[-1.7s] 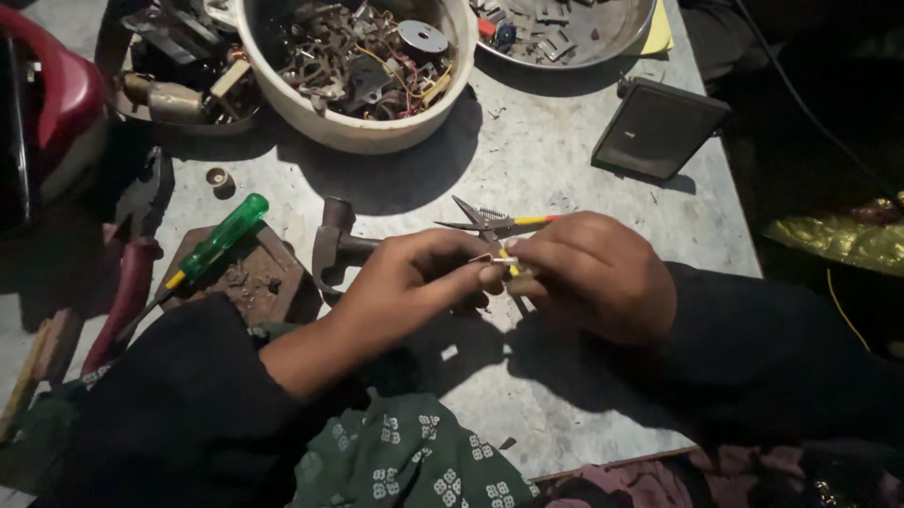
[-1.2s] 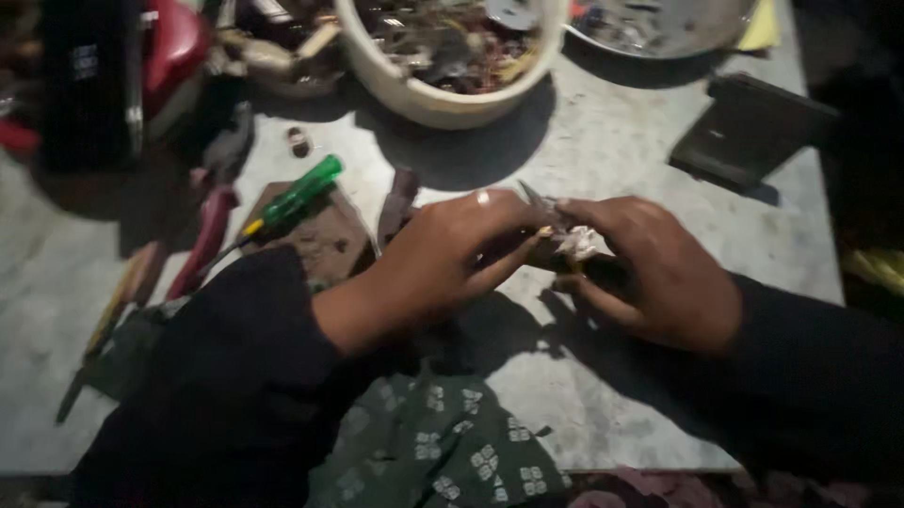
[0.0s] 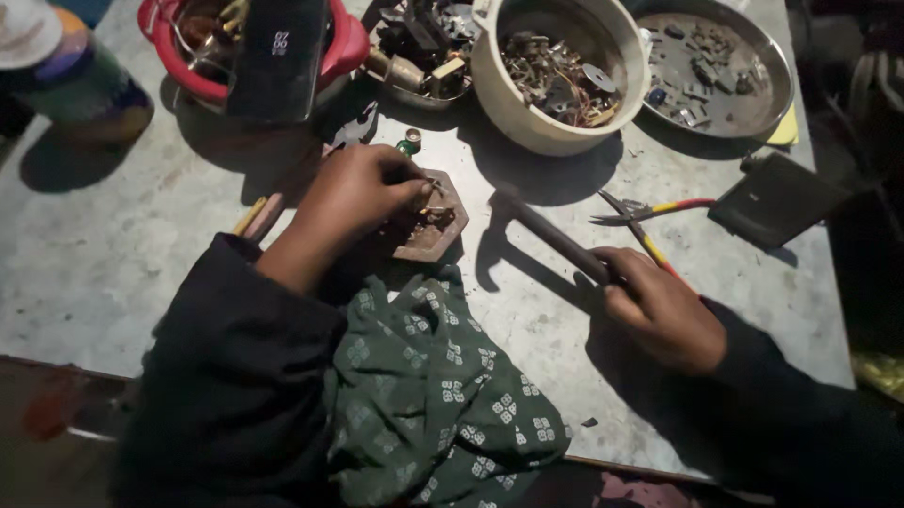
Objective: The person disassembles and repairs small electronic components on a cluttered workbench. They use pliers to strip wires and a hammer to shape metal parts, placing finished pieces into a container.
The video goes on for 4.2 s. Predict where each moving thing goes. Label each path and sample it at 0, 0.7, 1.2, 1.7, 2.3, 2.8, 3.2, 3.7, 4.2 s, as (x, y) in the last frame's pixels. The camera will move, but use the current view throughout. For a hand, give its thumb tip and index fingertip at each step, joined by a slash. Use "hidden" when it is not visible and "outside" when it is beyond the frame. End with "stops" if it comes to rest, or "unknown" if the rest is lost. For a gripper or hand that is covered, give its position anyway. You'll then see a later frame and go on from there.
claw hammer with dark handle: (551, 237) (536, 228) (532, 246) (550, 227) (552, 258) (509, 216) stops
small brass electronic component: (431, 188) (430, 220) (441, 211) (383, 137) (433, 199) (476, 253) (517, 259) (537, 251) (532, 255)
long screwdriver with yellow shaft and green handle: (250, 216) (250, 216) (250, 216) (250, 216) (250, 216) (250, 216) (260, 193) (277, 153) (295, 187)
left hand: (422, 189)/(413, 176) (417, 209)/(407, 198) (425, 208)/(412, 192) (374, 128)/(371, 119) (422, 186)/(425, 174) (451, 250)/(457, 230) (320, 205)/(280, 175) (308, 190)/(299, 166) (290, 211)/(301, 181)
right hand: (606, 290)/(597, 252) (586, 313)/(567, 247) (612, 340)/(569, 265) (593, 300)/(560, 237) (646, 350)/(620, 290) (502, 286)/(489, 241) (543, 276)/(530, 244) (559, 258)/(546, 224) (546, 259)/(532, 223)

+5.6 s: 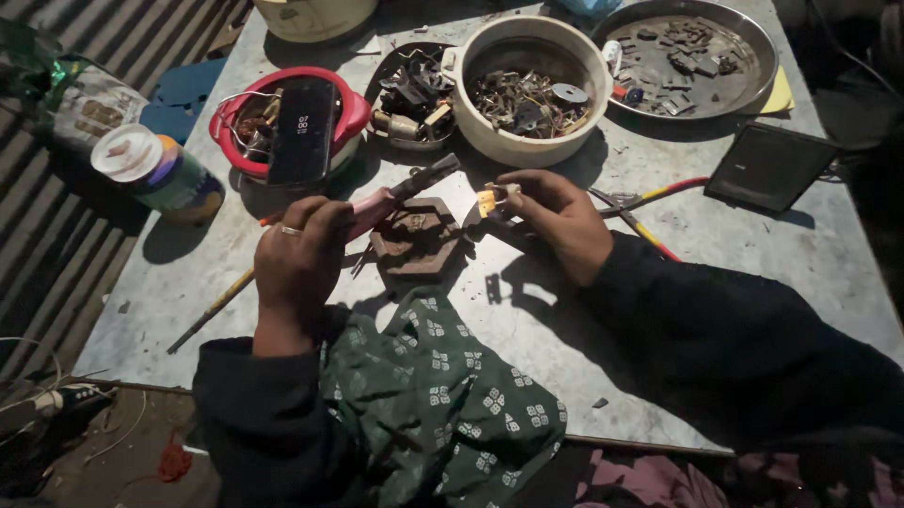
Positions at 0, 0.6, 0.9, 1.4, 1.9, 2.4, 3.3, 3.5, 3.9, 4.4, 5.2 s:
claw hammer with dark handle: (477, 220) (477, 220) (477, 220) (477, 220) (477, 220) (477, 220) (477, 220) (477, 220) (477, 220) (492, 224) (521, 231)
pink-handled pliers: (379, 205) (380, 215) (382, 216) (383, 212) (385, 212) (376, 234) (388, 233) (374, 234) (363, 198) (345, 235) (344, 224)
small brass electronic component: (490, 200) (457, 178) (451, 179) (463, 180) (454, 186) (453, 207) hidden hidden hidden (430, 237) (421, 220)
left hand: (346, 219)/(342, 206) (343, 232)/(338, 222) (347, 235)/(338, 216) (350, 234)/(342, 216) (377, 229)/(367, 196) (376, 239)/(355, 240) (375, 250)/(369, 221) (375, 242)/(340, 206) (255, 228)/(295, 161) (195, 222)/(255, 219) (179, 233)/(239, 225)
right hand: (515, 198)/(502, 180) (477, 183)/(466, 165) (472, 180)/(459, 166) (479, 179)/(466, 165) (471, 193)/(457, 173) (468, 210)/(460, 198) (441, 251)/(414, 217) (431, 243)/(411, 212) (442, 234)/(415, 191) (449, 236)/(438, 184) (543, 262)/(534, 223)

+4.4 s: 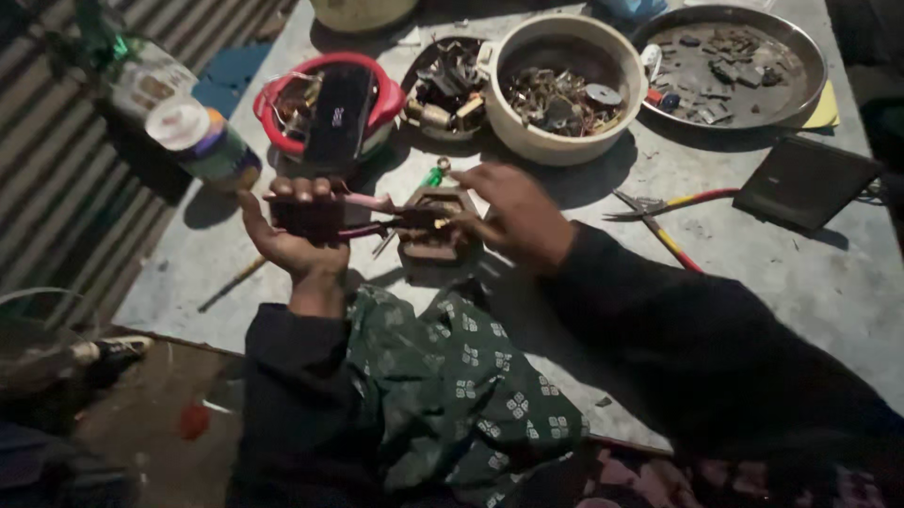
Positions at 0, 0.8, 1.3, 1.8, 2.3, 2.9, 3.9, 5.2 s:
claw hammer with dark handle: (522, 220) (525, 224) (529, 228) (533, 232) stops
pink-handled pliers: (364, 213) (362, 202) (360, 214) (353, 212) (352, 216) (353, 214) (342, 219) (337, 217)
small brass electronic component: (442, 222) (436, 204) (443, 221) (434, 223) (430, 231) stops
left hand: (232, 187)/(284, 190) (217, 197)/(269, 194) (212, 204)/(252, 202) (217, 193)/(256, 188) (225, 192)/(260, 186) (244, 181)/(253, 166) (217, 190)/(229, 163) (207, 195)/(218, 172)
right hand: (461, 222)/(454, 172) (548, 255)/(543, 217) (458, 232)/(457, 201) (457, 227)/(454, 201) (449, 235)/(448, 215) (451, 239)/(446, 220) (457, 233)/(449, 223) (454, 235)/(445, 217)

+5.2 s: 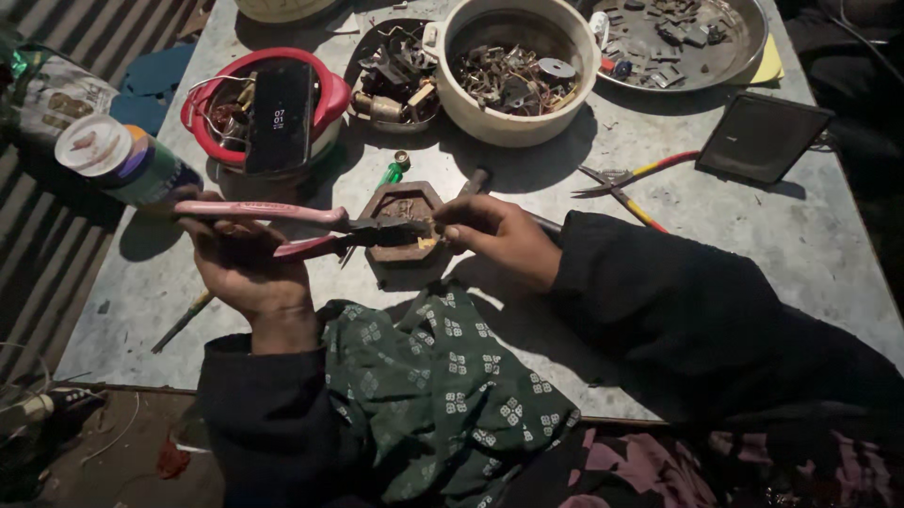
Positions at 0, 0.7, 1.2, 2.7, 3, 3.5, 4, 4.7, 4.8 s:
claw hammer with dark handle: (541, 222) (541, 222) (487, 207) (477, 158) (476, 198) (489, 163) (512, 99) (475, 184) (606, 70)
small brass electronic component: (429, 237) (435, 235) (431, 219) (392, 223) (394, 225) (401, 222) (408, 215) (404, 228) (405, 223)
left hand: (179, 225)/(189, 199) (165, 241)/(212, 217) (163, 248)/(224, 242) (188, 258)/(238, 261) (189, 258)/(242, 267) (190, 249)/(239, 256) (197, 248)/(244, 253) (198, 254)/(245, 260) (199, 252)/(245, 260)
right hand: (453, 233)/(439, 215) (456, 225)/(441, 211) (480, 228)/(468, 184) (538, 228)/(492, 161) (510, 238)/(476, 186) (518, 214)/(486, 157) (547, 174)/(530, 86) (499, 232)/(470, 171) (566, 166)/(561, 62)

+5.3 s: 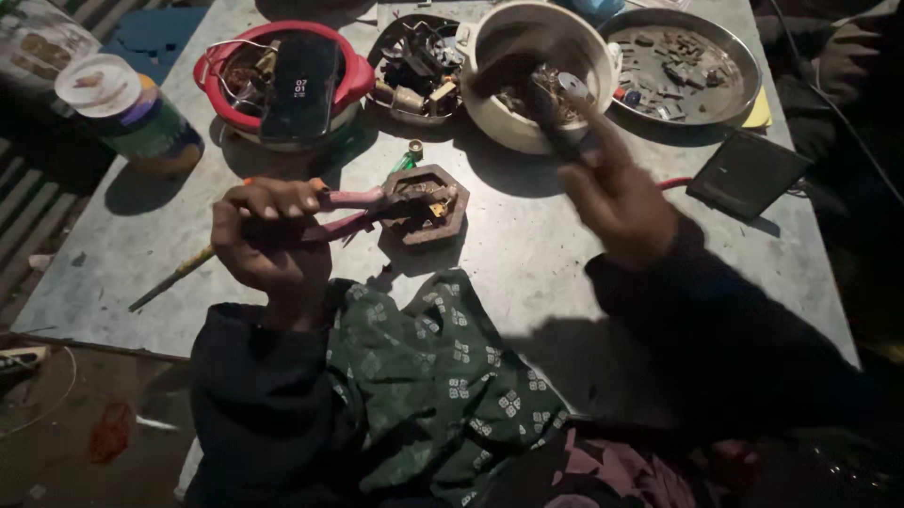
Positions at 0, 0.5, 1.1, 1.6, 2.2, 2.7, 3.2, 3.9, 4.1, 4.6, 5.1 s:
claw hammer with dark handle: (551, 124) (712, 72) (485, 172) (481, 167) (595, 88) (614, 102) (506, 169) (583, 64) (495, 177) (532, 161) (535, 119)
pink-handled pliers: (357, 209) (374, 181) (363, 172) (367, 184) (368, 183) (372, 182) (374, 184) (373, 180) (377, 185) stops
small brass electronic component: (439, 205) (454, 185) hidden hidden (444, 180) (444, 177) (449, 176) (448, 175) (447, 179) (462, 175) (463, 172)
left hand: (218, 208)/(271, 221) (260, 150)/(305, 166) (248, 143)/(297, 161) (256, 165)/(303, 182) (259, 168)/(305, 185) (259, 171)/(301, 186) (256, 168)/(300, 186) (250, 162)/(294, 183) (250, 162)/(297, 189) (255, 161)/(300, 184) (247, 161)/(295, 182)
right hand: (577, 182)/(586, 106) (678, 184)/(706, 77) (519, 230)/(469, 151) (511, 217)/(476, 149) (564, 179)/(579, 78) (569, 187)/(583, 87) (524, 229)/(498, 154) (571, 161)/(583, 92) (523, 217)/(507, 156) (551, 202)/(532, 128) (558, 185)/(543, 111)

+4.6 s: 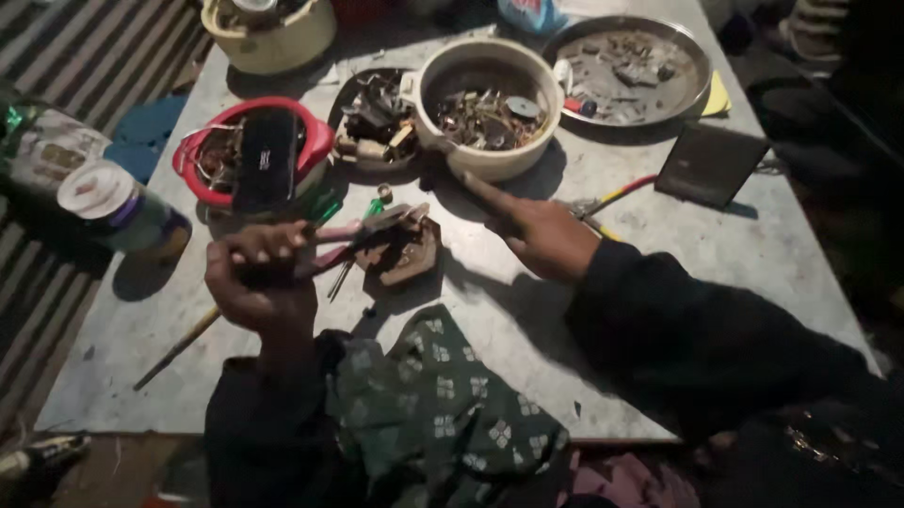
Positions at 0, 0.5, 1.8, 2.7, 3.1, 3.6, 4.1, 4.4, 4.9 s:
claw hammer with dark handle: (477, 192) (469, 153) (534, 220) (517, 218) (517, 218) (499, 211) (497, 190) (495, 175) (471, 221)
pink-handled pliers: (339, 243) (338, 241) (320, 260) (348, 267) (348, 268) (348, 251) stops
small brass electronic component: (414, 217) (414, 214) (418, 241) (453, 253) (448, 258) (438, 233) (437, 229) (433, 226) (420, 233)
left hand: (208, 244)/(256, 256) (201, 245)/(250, 255) (154, 272)/(207, 282) (190, 252)/(245, 271) (193, 251)/(248, 271) (188, 260)/(249, 266) (195, 251)/(253, 263) (196, 253)/(252, 265) (200, 253)/(254, 271)
right hand: (505, 228)/(468, 162) (506, 211)/(474, 145) (464, 246)/(440, 189) (466, 259)/(467, 242) (462, 260)/(455, 250) (500, 235)/(488, 189) (516, 220)/(495, 170) (511, 224)/(494, 160) (497, 241)/(457, 184)

